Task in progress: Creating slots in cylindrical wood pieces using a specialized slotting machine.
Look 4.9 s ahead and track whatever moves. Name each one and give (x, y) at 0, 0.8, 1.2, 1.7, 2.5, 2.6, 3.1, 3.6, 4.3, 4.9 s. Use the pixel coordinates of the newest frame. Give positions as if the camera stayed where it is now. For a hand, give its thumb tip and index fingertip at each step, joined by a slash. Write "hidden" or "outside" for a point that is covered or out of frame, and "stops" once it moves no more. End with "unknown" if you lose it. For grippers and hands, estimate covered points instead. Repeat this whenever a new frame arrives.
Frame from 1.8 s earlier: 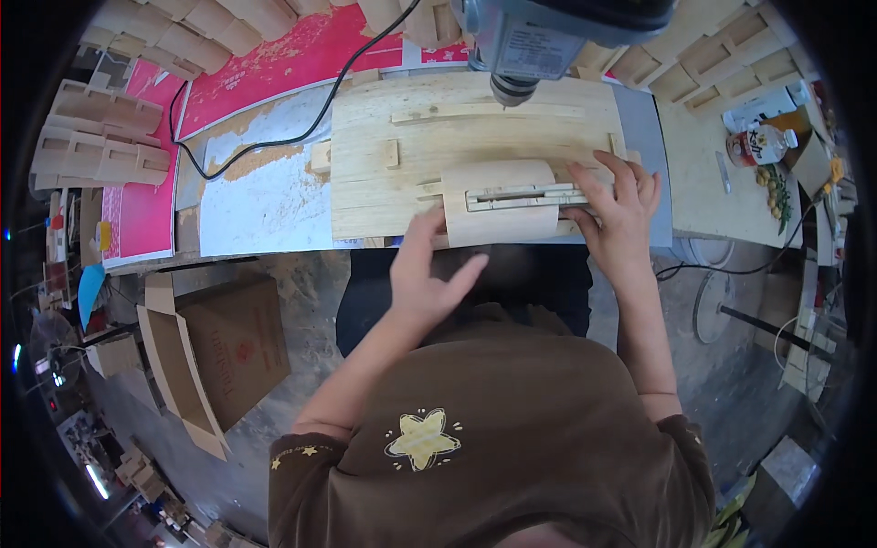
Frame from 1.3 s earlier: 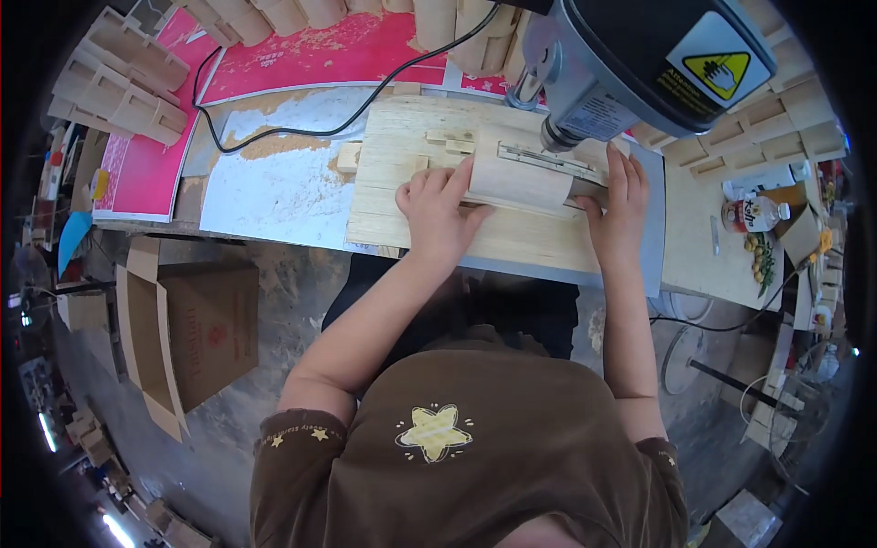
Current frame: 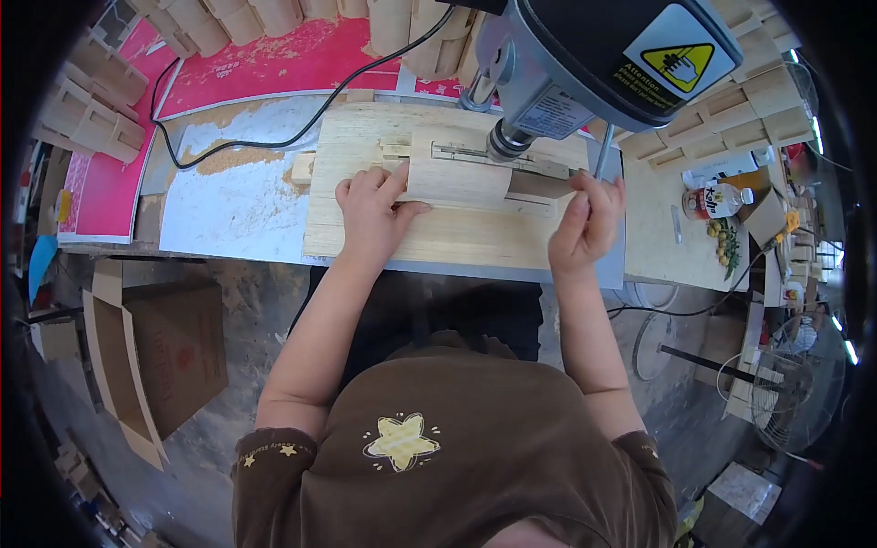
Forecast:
wooden jig with metal guide: (521, 185) (549, 187) (543, 188) (548, 188) (466, 248) (455, 244) (460, 245) (464, 245) (468, 251) (457, 246)
slotted wooden cylinder: (462, 167) (495, 172) (493, 171) (496, 170) (297, 222) (297, 237) (191, 230) (190, 215) (113, 182) (108, 178)
drill press feed lever: (604, 151) (679, 114) (596, 156) hidden hidden hidden hidden hidden hidden hidden
left hand: (422, 209)/(413, 165) (453, 210)/(447, 166) (450, 212)/(445, 168) (462, 206)/(453, 167) (259, 207)/(266, 215) (258, 211)/(271, 225) (218, 234)/(191, 224) (224, 226)/(187, 224) (128, 183)/(107, 198) outside
right hand: (576, 193)/(574, 174) (708, 82)/(689, 89) (566, 183)/(563, 172) (696, 3)/(673, 19) (518, 246)/(537, 221) (508, 245)/(525, 217) (513, 251)/(527, 221) (518, 251)/(533, 220) (521, 265)/(534, 231) (505, 265)/(523, 230)

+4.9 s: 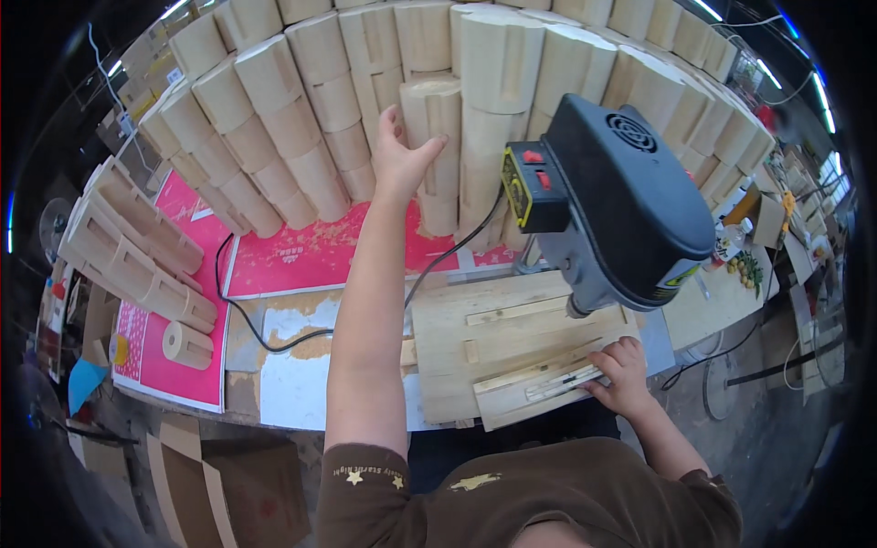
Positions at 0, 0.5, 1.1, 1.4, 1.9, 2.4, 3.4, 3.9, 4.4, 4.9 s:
wooden jig with metal guide: (545, 385) (546, 391) (556, 368) (559, 371) (560, 433) (569, 382) (587, 363) (596, 326) (576, 319) (579, 317)
slotted wooden cylinder: (432, 111) (386, 203) (500, 392) (502, 400) (282, 427) (470, 421) (543, 375) (553, 329) (530, 321) (533, 322)
left hand: (432, 137)/(387, 111) (366, 196)/(342, 170) (501, 374)/(483, 355) (509, 384)/(492, 363) (274, 412)/(242, 393) (468, 411)/(451, 374) (473, 361)/(470, 339) (541, 380)/(521, 346) (503, 362)/(497, 331) (502, 360)/(497, 330)
right hand: (584, 387)/(592, 358) (582, 389)/(590, 361) (593, 351)/(597, 326) (595, 355)/(599, 330) (580, 398)/(583, 387) (609, 374)/(619, 353) (607, 353)/(624, 320) (605, 325)/(630, 302) (608, 316)/(615, 298) (682, 156)/(663, 165)

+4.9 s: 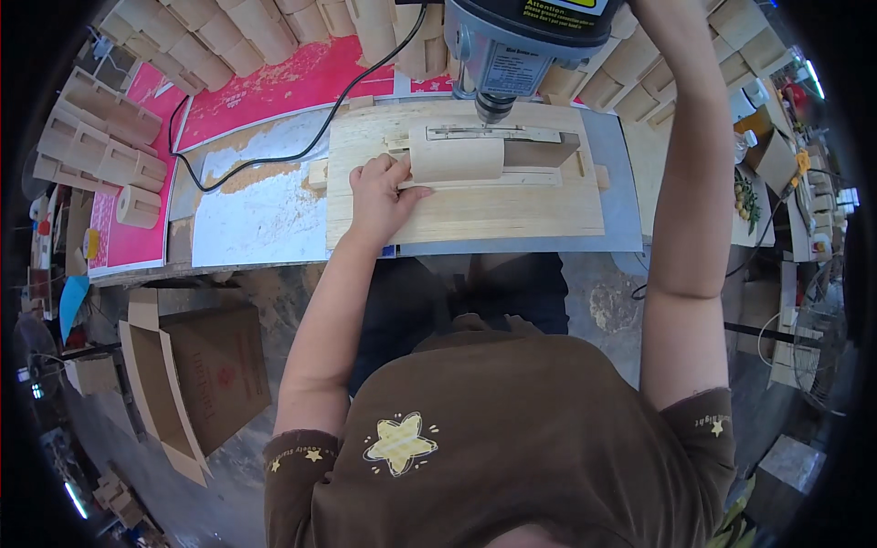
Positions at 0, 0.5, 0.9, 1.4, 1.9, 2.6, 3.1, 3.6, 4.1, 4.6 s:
wooden jig with metal guide: (515, 155) (507, 154) (502, 154) (529, 153) (537, 153) (537, 154) (482, 211) (496, 214) (524, 193) (507, 156)
slotted wooden cylinder: (456, 152) (448, 152) (443, 154) (472, 151) (482, 150) (481, 148) (337, 211) (436, 221) (468, 187) (450, 152)
drill press feed lever: hidden (575, 91) (586, 76) (593, 46) (568, 96) hidden hidden hidden hidden hidden
left hand: (420, 195)/(413, 160) (417, 196)/(411, 162) (415, 197)/(408, 164) (445, 191)/(441, 157) (448, 193)/(443, 156) (461, 182)/(445, 159) (317, 221)/(312, 227) (390, 208)/(393, 234) (452, 240)/(419, 188) (421, 199)/(408, 161)
right hand: outside (571, 136)/(566, 128) (603, 90)/(598, 89) (622, 18)/(613, 30) (553, 143)/(550, 129) (545, 111)/(549, 82) (540, 201)/(546, 174) (525, 215)/(526, 187) (539, 195)/(556, 155) (542, 139)/(556, 94)

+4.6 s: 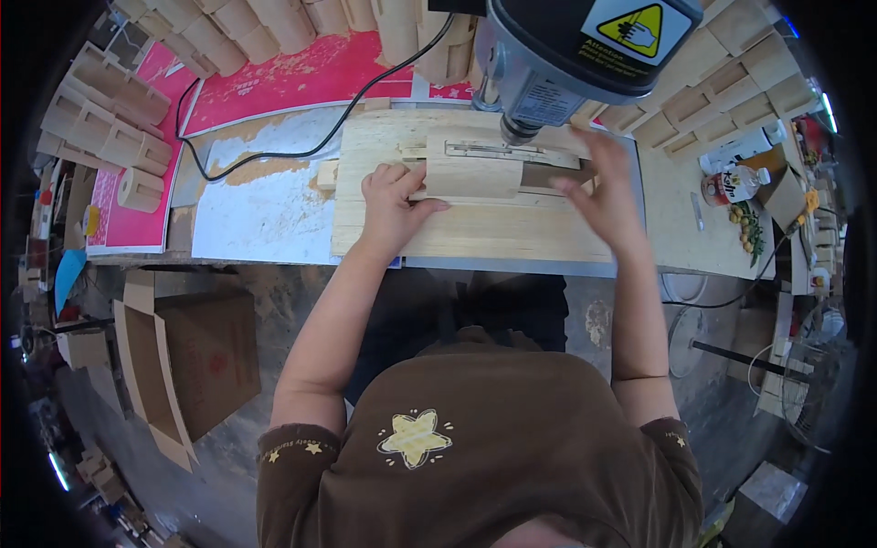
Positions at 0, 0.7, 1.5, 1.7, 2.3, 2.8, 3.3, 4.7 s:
wooden jig with metal guide: (532, 175) (532, 174) (565, 179) (561, 179) (560, 168) (565, 172) (527, 190) (540, 223)
slotted wooden cylinder: (474, 164) (474, 164) (510, 164) (507, 166) (511, 161) (516, 155) (463, 175) (484, 214)
drill press feed lever: hidden (624, 118) (657, 81) (663, 74) hidden hidden hidden hidden
left hand: (439, 208)/(430, 168) (441, 209)/(434, 167) (474, 206)/(466, 166) (471, 209)/(462, 168) (471, 204)/(459, 180) (494, 196)/(479, 168) (436, 209)/(411, 192) (464, 261)/(442, 217)
right hand: (570, 165)/(592, 122) (636, 156)/(631, 140) outside/(662, 8) (670, 38)/(668, 58) (589, 172)/(589, 159) (660, 23)/(656, 3) (575, 203)/(590, 170) (554, 226)/(565, 190)

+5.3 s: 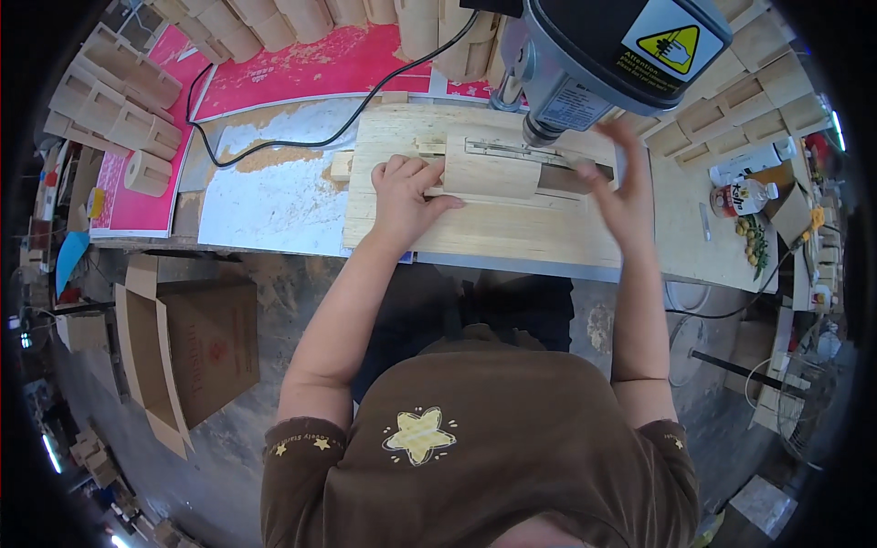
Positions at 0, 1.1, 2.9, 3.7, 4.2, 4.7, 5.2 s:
wooden jig with metal guide: (548, 178) (552, 178) (597, 176) (533, 229) (543, 233) (556, 241) (556, 243)
slotted wooden cylinder: (492, 166) (496, 164) (542, 155) (253, 206) (253, 212) (117, 182) (123, 162)
left hand: (455, 206)/(447, 165) (459, 203)/(451, 173) (526, 191)/(503, 163) (272, 230)/(242, 209) (278, 231)/(224, 212) (134, 184)/(109, 193) (131, 158)/(111, 174)
right hand: (589, 159)/(618, 118) (623, 181)/(624, 165) (701, 29)/(693, 9) (601, 249)/(607, 235) (614, 250)/(621, 231) (617, 260)/(625, 242) (617, 268)/(624, 250)

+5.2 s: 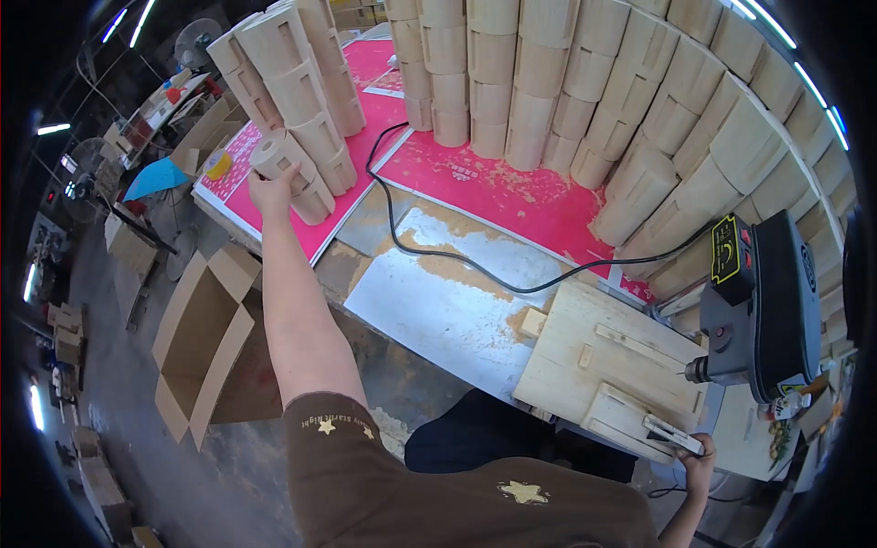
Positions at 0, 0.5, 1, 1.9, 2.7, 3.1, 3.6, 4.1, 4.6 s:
wooden jig with metal guide: (641, 426) (637, 428) (632, 425) (619, 475) (641, 416) (654, 421) (671, 383) stops
slotted wooden cylinder: (644, 178) (644, 178) (644, 178) (545, 255) (601, 407) (636, 408) (645, 364) stops
left hand: (295, 166)/(263, 163) (330, 139)/(280, 141) (632, 198)/(618, 150) (521, 220)/(527, 201) (606, 398)/(603, 373) (602, 427)/(601, 391) (605, 394)/(616, 356) (593, 384)/(608, 353) (591, 383)/(608, 352)
right hand: (678, 455)/(688, 443) (671, 459)/(684, 445) (667, 452)/(679, 443) (683, 479)/(697, 459) (671, 426)/(685, 413) (665, 428)/(682, 411) (679, 390)/(697, 378) (726, 377)/(742, 360) (807, 359)/(799, 351)

